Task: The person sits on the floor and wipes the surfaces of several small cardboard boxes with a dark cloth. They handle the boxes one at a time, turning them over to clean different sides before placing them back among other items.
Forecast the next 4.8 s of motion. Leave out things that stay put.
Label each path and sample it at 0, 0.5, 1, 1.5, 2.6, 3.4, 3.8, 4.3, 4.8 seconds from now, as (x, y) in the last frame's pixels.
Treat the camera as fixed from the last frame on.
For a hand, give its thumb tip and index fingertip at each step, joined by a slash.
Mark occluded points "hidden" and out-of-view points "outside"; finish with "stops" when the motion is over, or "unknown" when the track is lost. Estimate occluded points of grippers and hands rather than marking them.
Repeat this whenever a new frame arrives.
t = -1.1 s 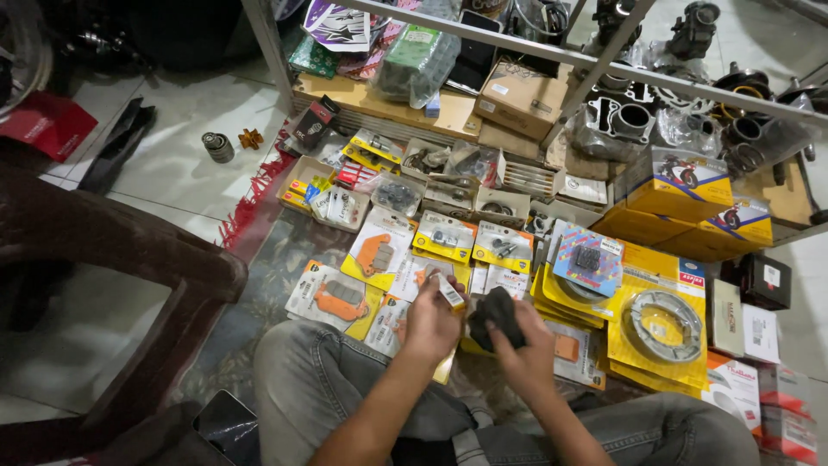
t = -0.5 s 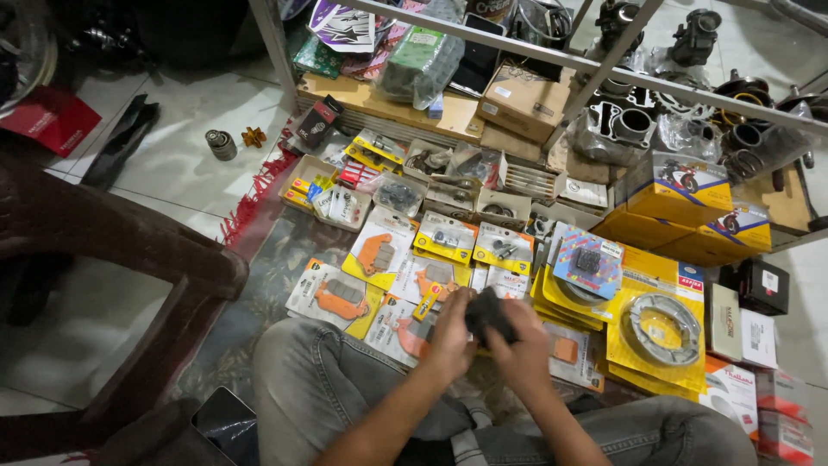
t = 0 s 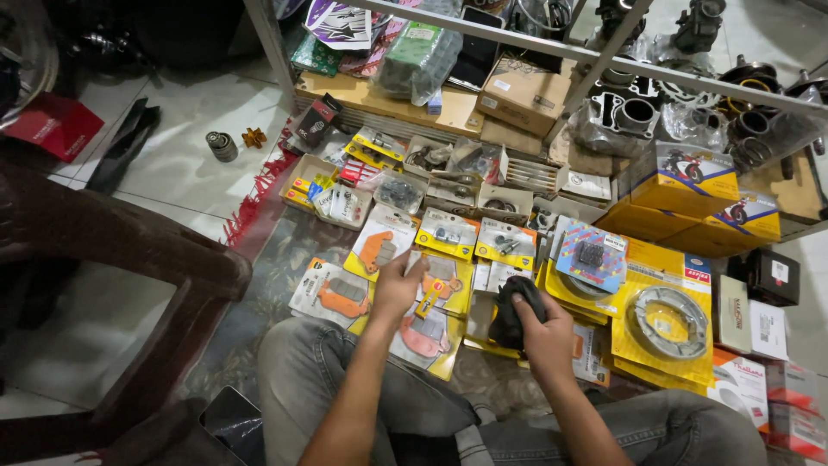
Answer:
dark cloth: (515, 311) (547, 306) (563, 304) (531, 313) (510, 306) (504, 311) (489, 315) (491, 311) (467, 329)
small yellow spark plug box: hidden hidden hidden (489, 310) (488, 321) (476, 321) (468, 306) (470, 314) (466, 300)
left hand: (425, 262)/(426, 257) (415, 278)/(412, 265) (505, 325)/(485, 315) (496, 321)/(479, 317) (488, 289)/(505, 280) (462, 284)/(493, 291) (455, 283)/(483, 280) (470, 291)/(483, 283) (458, 286)/(474, 279)
right hand: (518, 300)/(516, 297) (559, 287)/(555, 280) (586, 283)/(579, 278) (527, 298)/(532, 295) (513, 313)/(523, 289) (492, 319)/(505, 305) (482, 329)/(491, 314) (489, 326)/(499, 310) (472, 347)/(474, 323)

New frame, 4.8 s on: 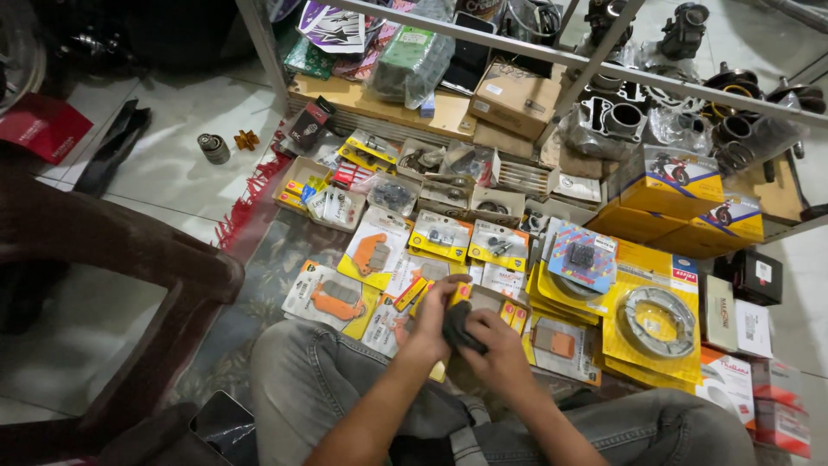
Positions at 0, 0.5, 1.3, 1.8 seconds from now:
dark cloth: (461, 328) (502, 310) (479, 312) (498, 312)
left hand: (451, 285)/(467, 278) (470, 290)/(485, 280) (457, 282)/(465, 272) (448, 274)/(465, 268)
right hand: (466, 344)/(468, 321) (497, 312)/(506, 296) (473, 331)/(480, 310) (493, 312)/(498, 303)

